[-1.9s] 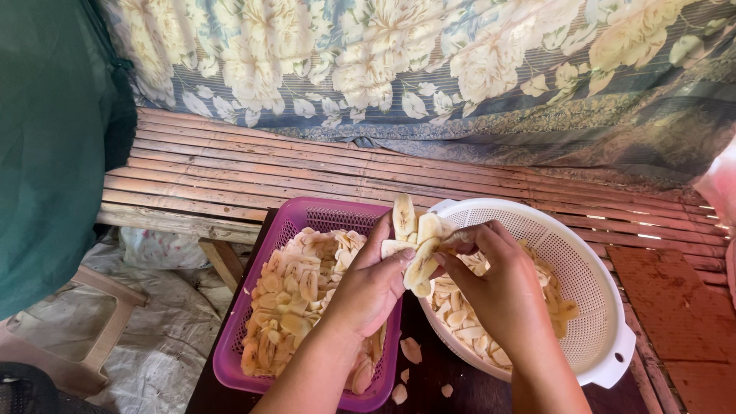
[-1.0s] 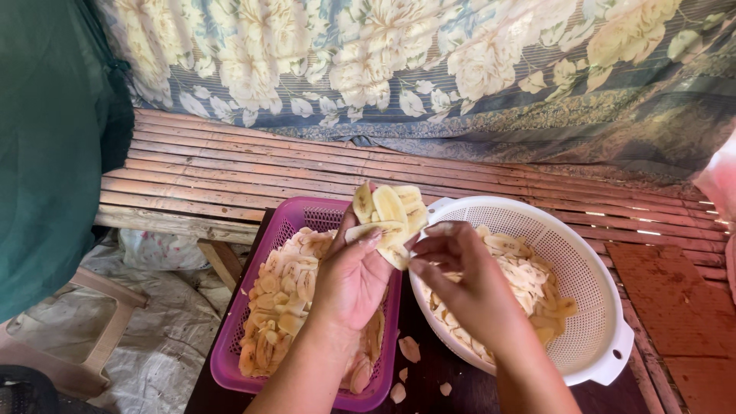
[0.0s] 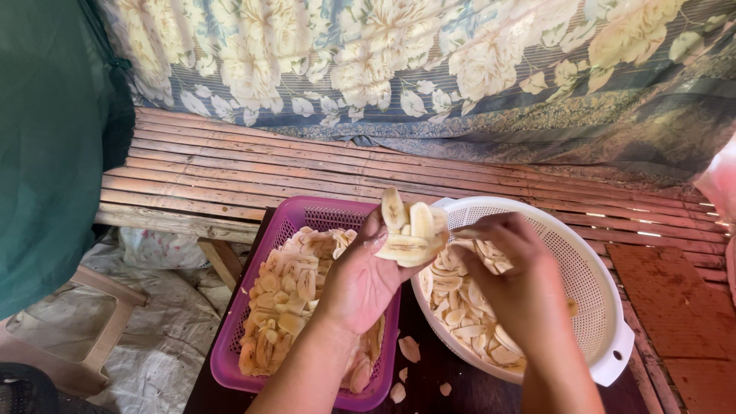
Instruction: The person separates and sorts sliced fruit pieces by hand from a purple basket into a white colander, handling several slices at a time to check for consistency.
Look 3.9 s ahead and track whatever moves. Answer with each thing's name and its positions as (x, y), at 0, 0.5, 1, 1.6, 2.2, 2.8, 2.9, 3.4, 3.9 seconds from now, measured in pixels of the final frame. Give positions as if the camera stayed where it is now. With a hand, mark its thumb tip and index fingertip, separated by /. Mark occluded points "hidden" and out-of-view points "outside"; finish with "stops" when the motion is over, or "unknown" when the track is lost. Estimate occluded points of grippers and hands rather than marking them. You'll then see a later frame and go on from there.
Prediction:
handful of banana slices: (411, 230) (409, 231) (406, 230) (439, 272) (448, 281) (437, 264) (433, 259) (430, 262) (411, 239)
left hand: (378, 233)/(396, 193) (379, 234)/(405, 200) (384, 234)/(390, 195) (432, 274)/(437, 242) (437, 281)/(441, 249) (423, 266)/(438, 236) (417, 262)/(430, 229) (421, 260)/(431, 233) (399, 239)/(407, 211)
right hand: (458, 253)/(462, 230) (419, 269)/(440, 251) (440, 273)/(444, 264) (475, 233)/(475, 226) (468, 247)/(462, 227) (527, 214)/(519, 214) (497, 228)/(499, 227) (446, 263)/(450, 238) (515, 222)/(513, 218)

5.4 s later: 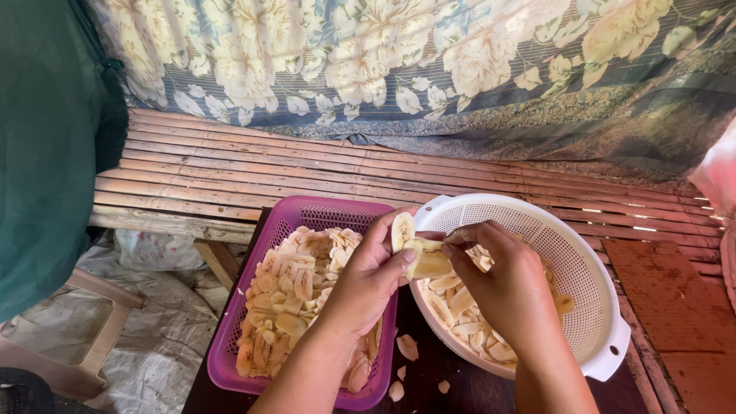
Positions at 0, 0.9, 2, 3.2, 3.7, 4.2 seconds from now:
handful of banana slices: (419, 250) (416, 252) (400, 250) (422, 257) (434, 259) hidden
left hand: (413, 250)/(414, 209) (405, 243)/(419, 224) (386, 230)/(399, 221) (432, 269)/(431, 256) (424, 275)/(404, 265) (347, 264)/(342, 236)
right hand: (450, 253)/(456, 241) (428, 265)/(436, 239) (432, 266)/(436, 255) (434, 264)/(440, 249) (460, 252)/(462, 247) (530, 211)/(536, 201)

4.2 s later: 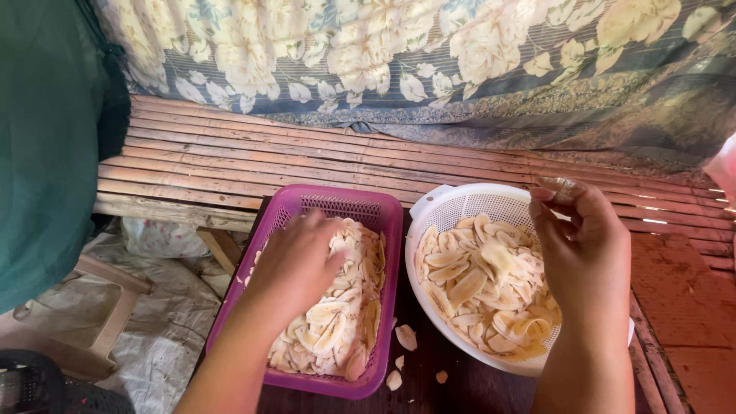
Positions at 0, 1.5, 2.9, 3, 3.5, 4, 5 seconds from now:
handful of banana slices: hidden (344, 300) (383, 225) (387, 227) (389, 226) (366, 212) (406, 226)
left hand: (347, 254)/(342, 227) (337, 313)/(335, 309) (386, 229)/(387, 201) (391, 230)/(392, 203) (390, 241)/(388, 214) (375, 228)/(363, 191) (418, 253)/(419, 211)
right hand: (534, 202)/(540, 192) (509, 212)/(515, 206) (496, 220)/(499, 215) (498, 220)/(502, 214) (528, 212)/(531, 198) (440, 258)/(444, 244) (435, 255)/(439, 243)

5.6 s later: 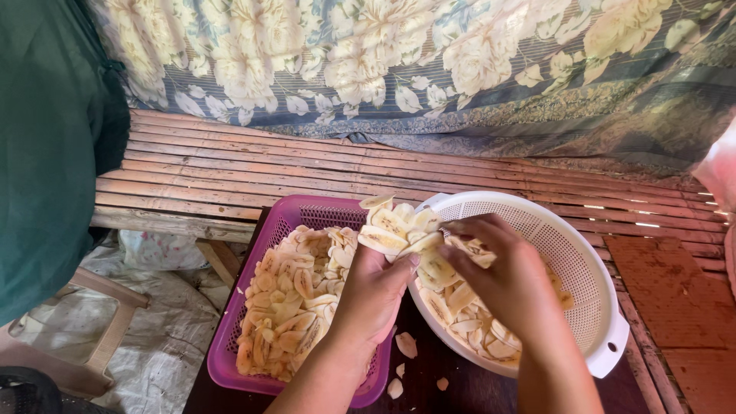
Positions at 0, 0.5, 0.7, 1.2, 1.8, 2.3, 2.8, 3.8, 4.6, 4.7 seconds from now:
handful of banana slices: (404, 236) (405, 236) (405, 237) (429, 258) (422, 246) (451, 283) (445, 277) (437, 280) (449, 288) (453, 288)
left hand: (415, 257)/(404, 214) (419, 255)/(404, 209) (417, 255)/(403, 207) (432, 260)/(439, 239) (420, 260)/(424, 227) (447, 292)/(462, 254) (430, 254)/(449, 250) (410, 244)/(442, 242) (440, 271)/(460, 266) (441, 268)/(462, 261)
right hand: (448, 252)/(448, 230) (443, 249)/(448, 241) (458, 242)/(462, 236) (460, 242)/(464, 207) (545, 207)/(560, 185) (479, 234)/(475, 205) (499, 221)/(497, 209) (519, 210)/(512, 202) (457, 247)/(451, 241) (470, 233)/(464, 228)

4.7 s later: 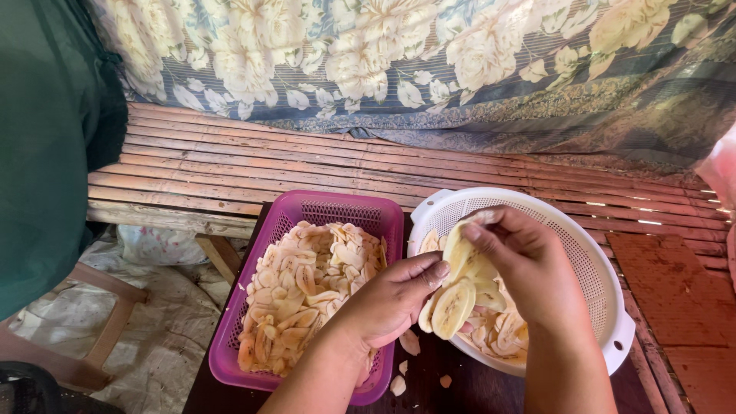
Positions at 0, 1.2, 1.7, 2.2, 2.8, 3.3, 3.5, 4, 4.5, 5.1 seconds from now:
handful of banana slices: (457, 287) (443, 279) (449, 279) (434, 271) (435, 273) (432, 263) (430, 263) (431, 266) (424, 260) (414, 248)
left hand: (444, 267)/(465, 261) (440, 262)/(455, 257) (447, 269)/(459, 268) (424, 251)/(439, 239) (434, 269)/(445, 229) (427, 256)/(427, 220) (428, 255)/(434, 229) (433, 255)/(434, 222) (410, 266)/(414, 205) (408, 260)/(400, 194)
right hand: (474, 232)/(467, 227) (550, 205)/(558, 190) (489, 230)/(478, 216) (534, 209)/(524, 209) (508, 213)/(505, 204) (492, 237)/(482, 226) (492, 231)/(485, 219) (465, 241)/(462, 230) (469, 243)/(466, 227) (435, 263)/(426, 248)

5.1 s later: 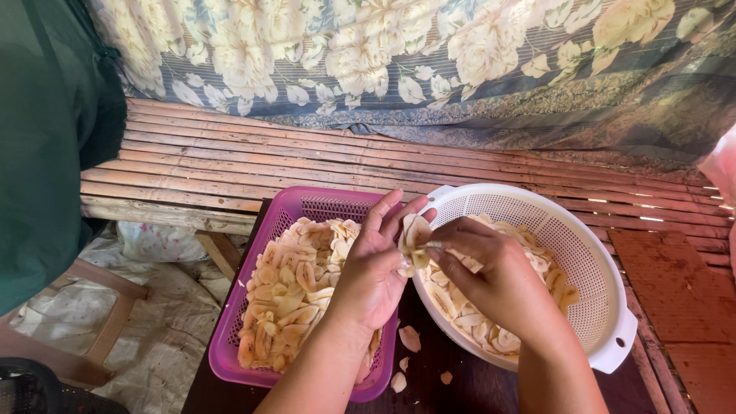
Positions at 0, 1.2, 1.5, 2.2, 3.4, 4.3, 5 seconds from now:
handful of banana slices: (414, 244) (417, 228) (420, 231) (441, 243) (457, 241) hidden hidden
left hand: (408, 256)/(400, 189) (410, 242)/(396, 194) (411, 244)/(397, 195) (443, 260)/(426, 206) (406, 234)/(387, 186) (316, 344)/(325, 301) (289, 324)/(305, 327)
right hand: (436, 259)/(427, 244) (431, 265)/(425, 234) (443, 245)/(439, 232) (451, 239)/(451, 219) (472, 231)/(466, 225) (491, 210)/(490, 204) (482, 211)/(481, 204)

